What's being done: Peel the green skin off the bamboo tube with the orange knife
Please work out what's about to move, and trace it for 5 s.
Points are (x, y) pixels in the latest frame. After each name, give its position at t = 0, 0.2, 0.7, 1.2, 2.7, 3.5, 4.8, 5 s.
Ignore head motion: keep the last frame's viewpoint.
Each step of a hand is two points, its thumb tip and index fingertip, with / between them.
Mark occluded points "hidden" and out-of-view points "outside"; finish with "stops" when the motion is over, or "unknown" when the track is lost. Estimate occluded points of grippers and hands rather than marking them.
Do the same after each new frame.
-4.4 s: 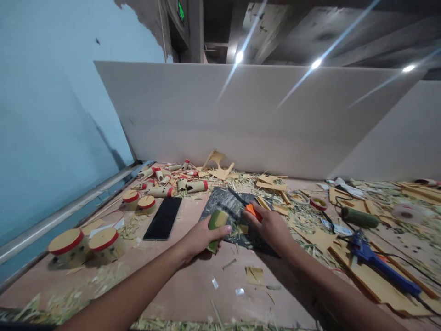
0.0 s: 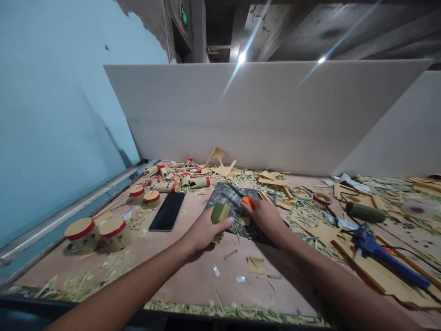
green bamboo tube: (218, 222) (217, 220) (232, 226) (231, 226) (238, 214) (227, 223) (234, 214) (233, 215)
orange utility knife: (246, 200) (242, 202) (248, 201) (247, 204) (250, 208) (250, 206) (251, 211) (251, 213)
left hand: (233, 215)/(224, 218) (232, 214)/(223, 216) (206, 208)/(203, 208) (166, 216)/(162, 210) (164, 225)/(160, 219) (237, 221)/(234, 224) unknown
right hand: (239, 208)/(243, 209) (238, 205)/(243, 213) (236, 208)/(243, 216) (235, 211)/(241, 217) (241, 212)/(249, 220) (237, 211)/(238, 214) (242, 213)/(244, 219) (241, 214)/(242, 218)

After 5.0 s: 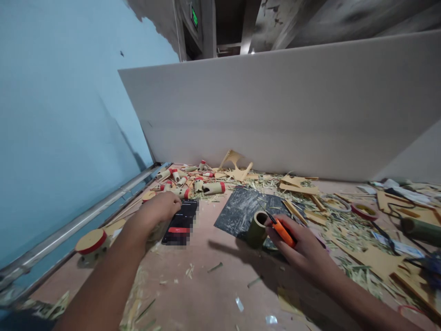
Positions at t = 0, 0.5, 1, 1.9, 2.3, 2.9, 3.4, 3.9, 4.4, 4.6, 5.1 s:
green bamboo tube: (258, 230) (257, 230) (257, 229) (257, 231) (257, 230) (256, 236) (241, 234) (242, 234) (242, 231) (241, 235) (242, 237)
orange utility knife: (280, 229) (279, 231) (279, 230) (280, 232) (279, 231) (290, 216) (271, 227) (264, 235) (262, 243) (262, 241) (276, 216)
left hand: (178, 208)/(178, 214) (180, 213)/(187, 212) (181, 210)/(190, 205) (183, 229)/(191, 222) (183, 220)/(193, 215) (265, 252)/(261, 225) (255, 225)/(249, 230) (264, 245)/(253, 245) (263, 250)/(254, 231) (263, 245)/(252, 240) (261, 234)/(249, 228)
right hand: (268, 230)/(268, 234) (267, 231)/(267, 236) (268, 231)/(267, 236) (266, 231)/(266, 236) (267, 232)/(267, 237) (273, 217)/(270, 222) (267, 231)/(267, 237) (259, 243)/(254, 245) (256, 254)/(261, 258) (257, 251)/(255, 248) (272, 218)/(279, 228)

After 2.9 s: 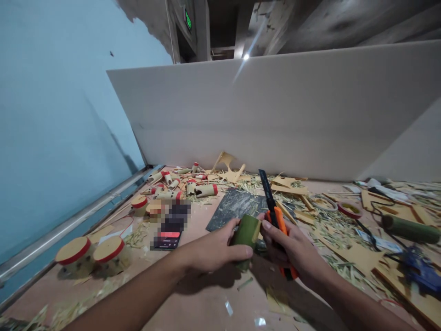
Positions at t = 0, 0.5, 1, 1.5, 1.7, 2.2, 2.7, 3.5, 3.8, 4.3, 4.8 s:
green bamboo tube: (245, 239) (231, 237) (231, 238) (232, 234) (231, 239) (232, 240) (229, 235) (229, 235) (230, 235) (229, 233) (230, 231)
orange utility knife: (278, 218) (260, 229) (254, 238) (251, 245) (252, 243) (265, 218) (256, 237) (268, 211) (261, 222) (252, 239) (251, 244)
left hand: (253, 254)/(251, 228) (244, 228)/(240, 232) (253, 248)/(243, 248) (251, 253)/(244, 233) (252, 247)/(242, 243) (250, 236)/(240, 231) (251, 241)/(239, 231) (251, 232)/(237, 229) (251, 236)/(239, 231) (251, 242)/(238, 231) (252, 250)/(244, 232)
right hand: (261, 220)/(259, 224) (256, 233)/(257, 239) (248, 246)/(244, 248) (245, 257)/(250, 261) (246, 254)/(245, 251) (261, 221)/(268, 230) (250, 246)/(250, 244) (261, 213)/(269, 221) (257, 228)/(263, 235) (245, 246)/(254, 256) (243, 256)/(248, 259)

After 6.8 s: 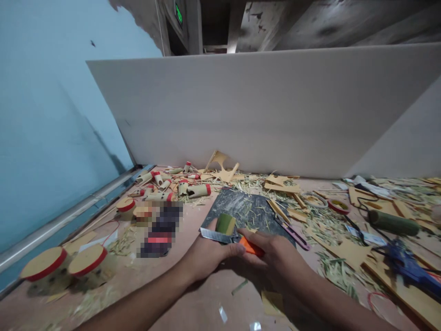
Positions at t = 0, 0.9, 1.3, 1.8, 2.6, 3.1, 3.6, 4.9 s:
green bamboo tube: (224, 232) (223, 240) (223, 242) (225, 246) (223, 240) (211, 233) (214, 239) (224, 237)
orange utility knife: (245, 244) (248, 239) (253, 228) (258, 217) (255, 223) (259, 233) (261, 232) (245, 251)
left hand: (246, 243)/(236, 233) (244, 242)/(233, 237) (244, 236)/(233, 238) (243, 231)/(235, 236) (236, 228)/(235, 220) (212, 208)/(228, 217) (215, 211)/(233, 223) (247, 258)/(239, 234)

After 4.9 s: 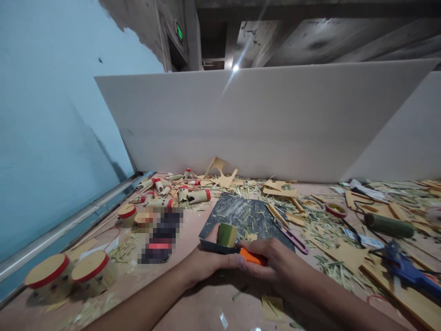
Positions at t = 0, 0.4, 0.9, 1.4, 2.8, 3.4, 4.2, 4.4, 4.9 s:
green bamboo tube: (225, 241) (225, 251) (224, 248) (221, 242) (221, 247) (225, 240) (224, 249) stops
orange utility knife: (245, 255) (256, 220) (253, 230) (253, 235) (250, 238) (245, 253) (254, 232) (253, 234) (246, 248)
left hand: (247, 262)/(239, 238) (244, 241)/(233, 241) (244, 243)/(233, 237) (237, 237)/(230, 230) (242, 245)/(232, 240) (245, 263)/(234, 240) (237, 234)/(232, 237) (236, 235)/(231, 236) (246, 249)/(235, 241)
right hand: (239, 264)/(247, 273) (251, 230)/(251, 227) (250, 235)/(250, 235) (248, 240)/(260, 249) (246, 243)/(256, 255) (237, 265)/(246, 270) (249, 237)/(252, 243) (249, 241)/(241, 228) (241, 256)/(235, 241)

